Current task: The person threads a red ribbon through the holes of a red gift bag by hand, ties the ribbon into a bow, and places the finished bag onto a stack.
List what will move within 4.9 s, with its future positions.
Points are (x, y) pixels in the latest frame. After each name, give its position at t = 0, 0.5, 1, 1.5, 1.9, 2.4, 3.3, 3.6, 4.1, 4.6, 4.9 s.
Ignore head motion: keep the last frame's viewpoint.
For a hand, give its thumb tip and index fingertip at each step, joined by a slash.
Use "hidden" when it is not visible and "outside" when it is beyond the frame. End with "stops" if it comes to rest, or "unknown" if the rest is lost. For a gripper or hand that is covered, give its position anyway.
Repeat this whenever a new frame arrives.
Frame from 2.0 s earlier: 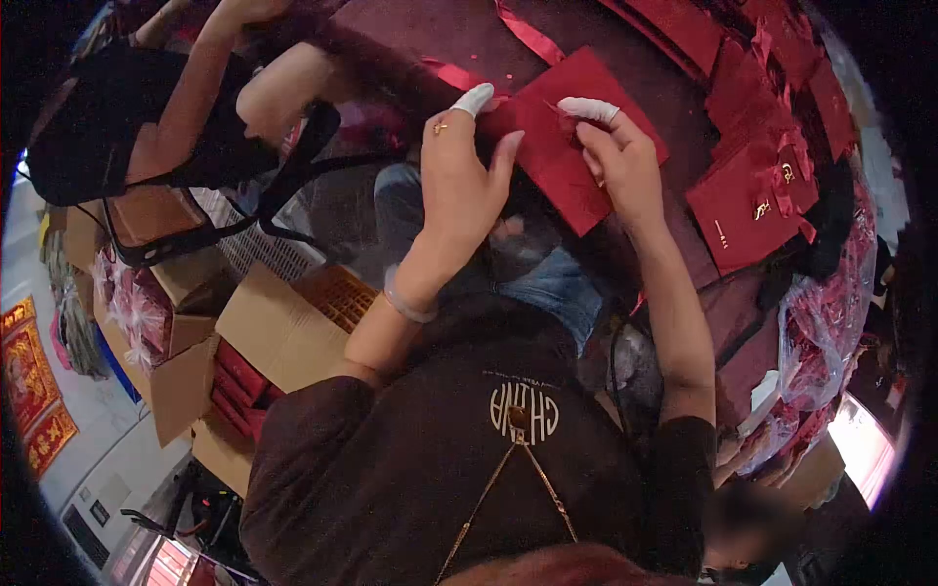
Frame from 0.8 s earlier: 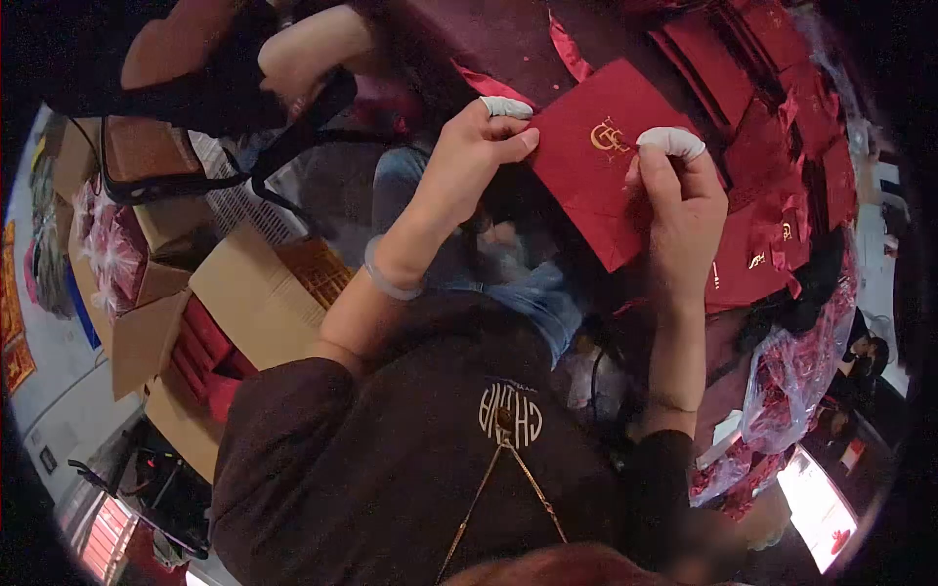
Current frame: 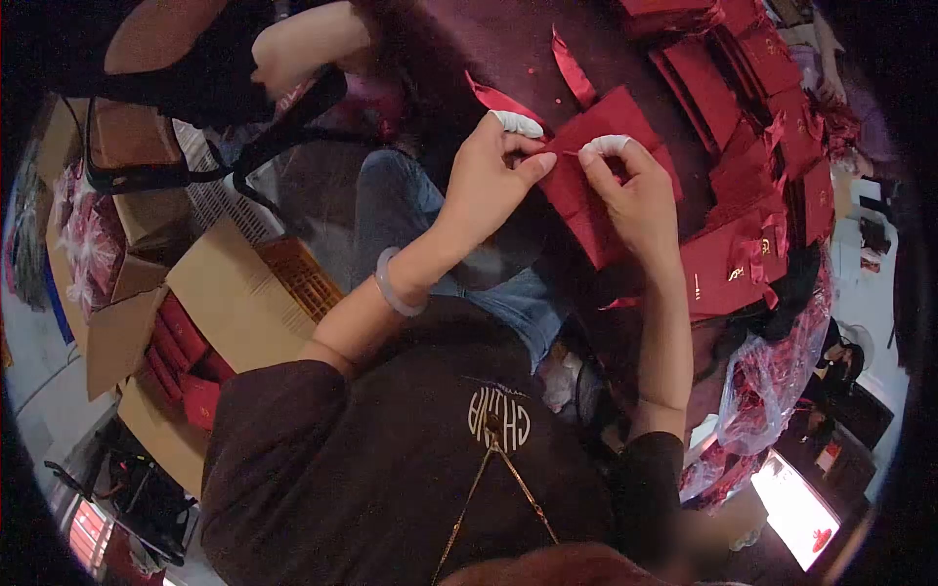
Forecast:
red gift bag with gold logo: (605, 174) (613, 174) (614, 177) (605, 177) (611, 189) (625, 198) (616, 206) (615, 203) (613, 204) (633, 211) (598, 200)
red satin ribbon: (630, 249) (616, 246) (613, 249) (600, 237) (602, 260) (621, 233) (547, 219) (562, 225) (583, 233) (652, 221) (666, 211)
left hand: (548, 160)/(533, 133) (548, 161)/(525, 136) (550, 173)/(532, 147) (554, 171)/(532, 147) (542, 190)/(539, 153) (572, 216)/(581, 184) (445, 190)/(446, 168) (442, 210)/(453, 163) (539, 231)/(547, 190) (515, 215)/(542, 187) (497, 203)/(531, 176)
right hand: (588, 155)/(590, 150) (572, 163)/(586, 156) (580, 174)/(586, 160) (579, 162)/(581, 157) (580, 198)/(582, 187) (608, 226)/(616, 205) (602, 247)/(599, 217) (601, 239)/(597, 212) (607, 235)/(600, 211) (710, 253)/(712, 218) (734, 254)/(736, 209)

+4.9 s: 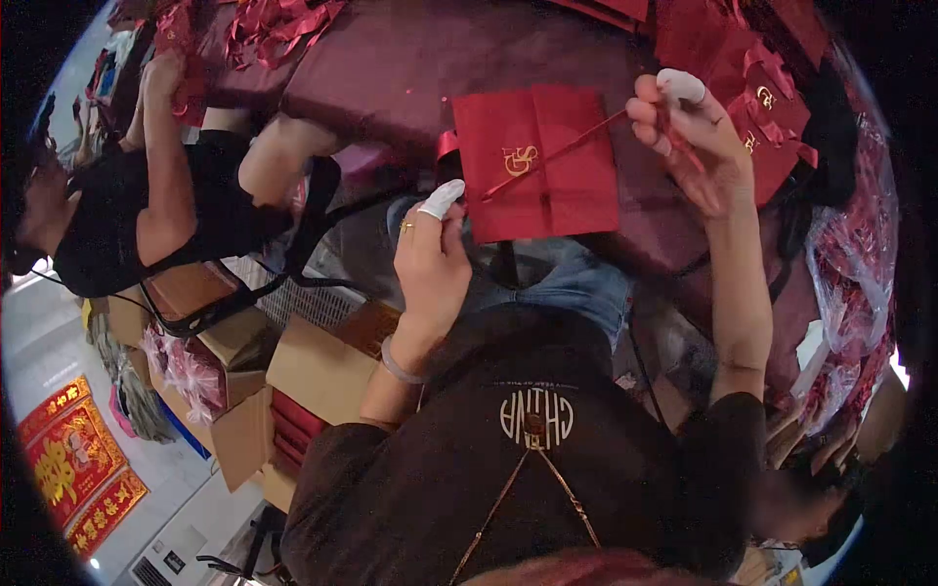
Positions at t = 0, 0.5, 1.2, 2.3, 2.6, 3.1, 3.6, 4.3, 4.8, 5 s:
red gift bag with gold logo: (535, 163) (531, 165) (545, 167) (538, 186) (537, 175) (545, 179) (542, 174) (554, 190) (567, 211) (567, 213)
red satin ribbon: (586, 135) (542, 158) (545, 181) (558, 206) (563, 197) (567, 202) (545, 211) (566, 226) (582, 224) (575, 191)
left hand: (446, 221)/(449, 185) (486, 153)/(429, 111) (481, 135)/(460, 112) (499, 163)/(452, 141) (485, 158)/(449, 134) (492, 158)/(461, 132) (497, 163)/(453, 137) (507, 188)/(459, 146) (501, 183)/(470, 148) (493, 188)/(481, 159)
right hand: (693, 130)/(657, 76) (632, 115)/(595, 99) (546, 118)/(538, 97) (514, 135)/(507, 120) (527, 109)/(529, 98) (518, 128)/(522, 116) (509, 145)/(510, 132) (520, 154)/(517, 131) (533, 146)/(514, 144) (544, 136)/(519, 141)

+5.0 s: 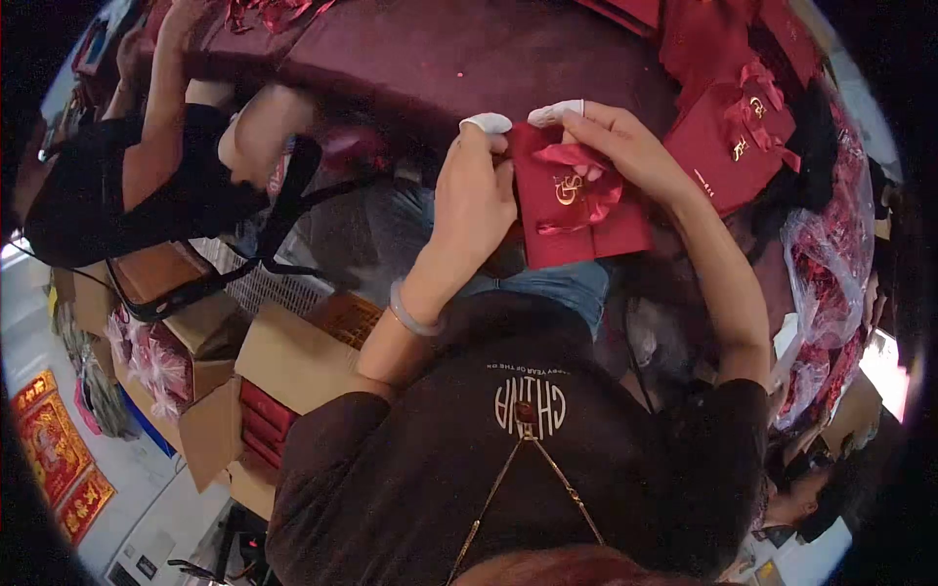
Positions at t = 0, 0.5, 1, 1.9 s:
red satin ribbon: (586, 173) (547, 185) (504, 189) (513, 200)
left hand: (504, 164)/(496, 134) (435, 192)/(435, 166) (417, 189)/(412, 171) (503, 213)/(470, 173)
right hand: (565, 117)/(534, 121) (557, 171)/(520, 136) (552, 180)/(519, 140) (588, 123)/(552, 102)

